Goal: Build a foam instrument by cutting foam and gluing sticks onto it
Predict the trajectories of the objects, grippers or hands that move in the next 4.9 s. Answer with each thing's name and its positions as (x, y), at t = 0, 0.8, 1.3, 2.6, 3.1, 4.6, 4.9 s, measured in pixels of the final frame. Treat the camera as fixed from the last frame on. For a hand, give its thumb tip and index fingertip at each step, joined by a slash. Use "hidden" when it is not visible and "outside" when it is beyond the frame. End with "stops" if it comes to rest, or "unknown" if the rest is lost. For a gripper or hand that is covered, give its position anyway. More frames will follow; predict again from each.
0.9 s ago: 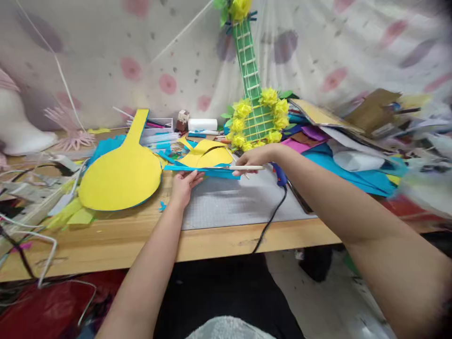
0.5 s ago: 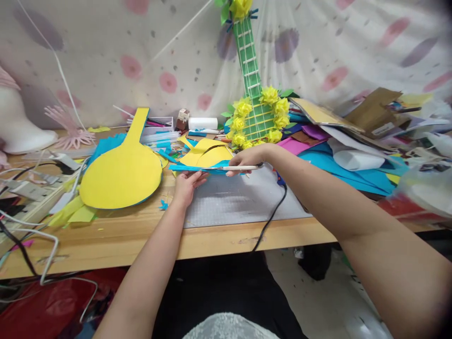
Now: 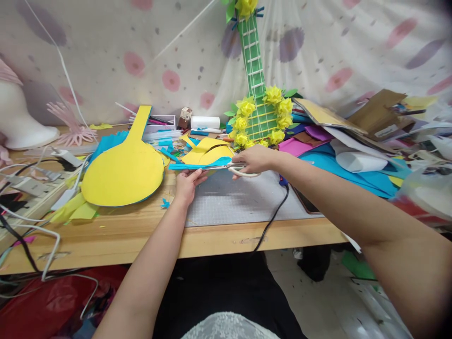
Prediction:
white-handled scissors: (233, 169) (226, 169) (223, 169) (236, 165) (226, 167) (207, 167) (205, 167)
blue foam sheet: (213, 165) (208, 167) (204, 166) (218, 169) (213, 172) (213, 185) (213, 185)
thin blue foam-wrapped stick: (189, 168) (188, 165) (185, 164) (190, 185) (184, 189) (162, 199) (155, 198)
left hand: (202, 170)/(201, 166) (201, 169)/(199, 166) (201, 168)/(198, 164) (197, 153)/(197, 155) (197, 161)/(195, 161) (182, 165)/(180, 163) (180, 166)/(180, 164)
right hand: (232, 176)/(238, 169) (225, 178)/(231, 171) (223, 175)/(230, 168) (226, 166)/(236, 176) (221, 167)/(232, 183) (199, 166)/(213, 181) (198, 168)/(212, 178)

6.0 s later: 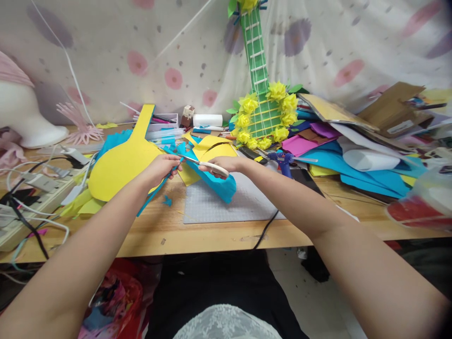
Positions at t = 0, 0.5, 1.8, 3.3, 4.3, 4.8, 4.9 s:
white-handled scissors: (205, 166) (216, 162) (242, 164) stops
blue foam sheet: (215, 182) (229, 193) stops
thin blue foam-wrapped stick: (154, 194) (164, 185) (188, 161) (197, 165) (201, 166) (191, 136) (180, 134)
left hand: (183, 164)/(183, 163) (176, 160)/(176, 157) (183, 158)/(185, 157) (188, 157)/(191, 161) (189, 159)/(187, 164) (105, 142)/(99, 143) unknown
right hand: (198, 171)/(210, 173) (209, 164)/(219, 172) (206, 181)/(204, 181) (216, 174)/(214, 179) (219, 172)/(218, 168) (198, 162)/(194, 167) (185, 162)/(182, 167)

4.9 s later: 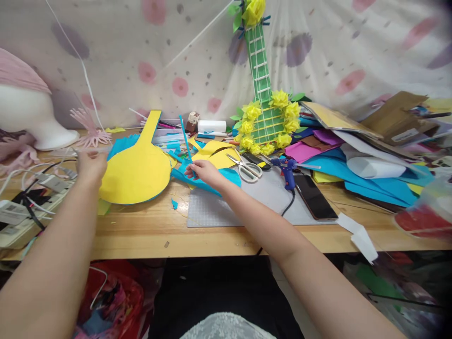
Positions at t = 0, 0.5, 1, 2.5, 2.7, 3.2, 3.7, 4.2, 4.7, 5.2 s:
thin blue foam-wrapped stick: (186, 139) (159, 139) (215, 141) (210, 180) (210, 180) (205, 180) (205, 181) (202, 182) (187, 175) (211, 165)
yellow banjo-shaped foam body: (138, 169) (131, 169) (198, 165) (204, 167) (204, 167) (204, 167) (204, 167) (203, 167) (179, 166) (137, 165)
right hand: (190, 166)/(187, 171) (167, 163)/(166, 167) (231, 159)/(230, 162) (233, 180)/(233, 175) (231, 179)/(232, 179) (231, 179)/(232, 179) (233, 181)/(233, 177) (230, 180)/(231, 180) (221, 175)/(222, 176) (230, 168)/(233, 172)

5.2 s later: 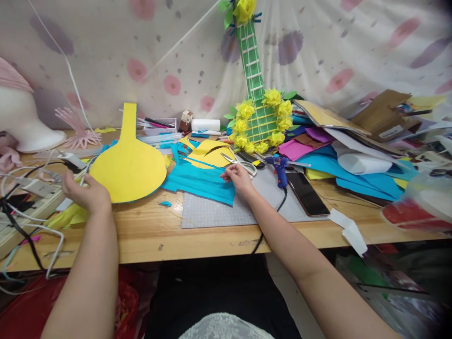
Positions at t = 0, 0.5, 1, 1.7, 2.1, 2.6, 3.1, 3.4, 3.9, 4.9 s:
thin blue foam-wrapped stick: (205, 165) (205, 171) (203, 175) (203, 180) (202, 178) (196, 175) (199, 176) (198, 176) (198, 176) (195, 182)
blue hot glue gun: (279, 167) (279, 167) (279, 167) (279, 167) (279, 167) (280, 167) (287, 159) (286, 157) stops
left hand: (90, 175)/(70, 166) (203, 164)/(200, 167) (203, 169)/(201, 169) (205, 171)/(199, 177) (198, 168)/(196, 172) (196, 166)/(193, 170) (199, 168)/(196, 171) (199, 168)/(196, 171) (198, 168)/(196, 172) (193, 173)/(187, 167)
right hand: (224, 168)/(227, 171) (219, 172)/(221, 177) (213, 178)/(214, 181) (210, 182)/(212, 188) (211, 183)/(213, 188) (277, 177)/(286, 180) (280, 159)/(281, 164) (278, 159)/(278, 164) (275, 160)/(278, 166) (276, 155)/(273, 159)

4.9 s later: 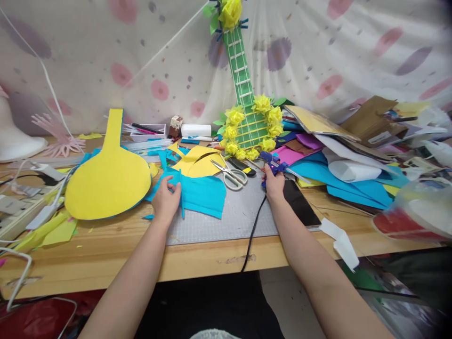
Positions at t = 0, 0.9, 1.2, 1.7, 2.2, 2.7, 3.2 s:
yellow foam scrap with pointed corners: (191, 157) (195, 155) (177, 135) (172, 151) (172, 168) (173, 174) (172, 181)
left hand: (180, 184)/(174, 177) (192, 161)/(185, 159) (170, 127)/(169, 129) (171, 145)/(166, 134) (174, 164)/(175, 152) (175, 182)/(168, 153) (173, 188)/(166, 156)
right hand: (266, 164)/(264, 167) (262, 170)/(266, 172) (262, 171)/(266, 172) (262, 169)/(264, 171) (264, 169)/(266, 171) (255, 180)/(264, 179) (234, 179)/(238, 177)

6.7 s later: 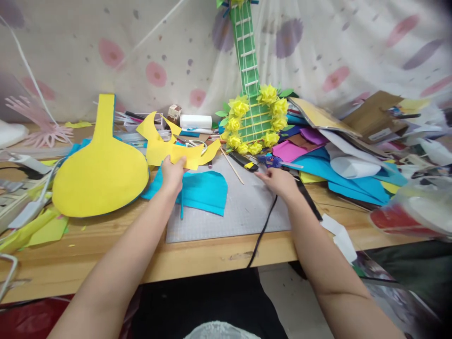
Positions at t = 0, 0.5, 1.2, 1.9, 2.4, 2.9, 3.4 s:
blue hot glue gun: (273, 163) (264, 166) (249, 170) (265, 155) (274, 154) (282, 153) (284, 154)
small rectangular yellow foam piece: (188, 159) (205, 171) (209, 175) (225, 159) (258, 156) stops
left hand: (187, 157)/(183, 151) (204, 173)/(202, 166) (200, 171)/(205, 168) (216, 155)/(219, 150) (258, 159)/(261, 156) (260, 157)/(261, 156) (251, 150)/(255, 150)

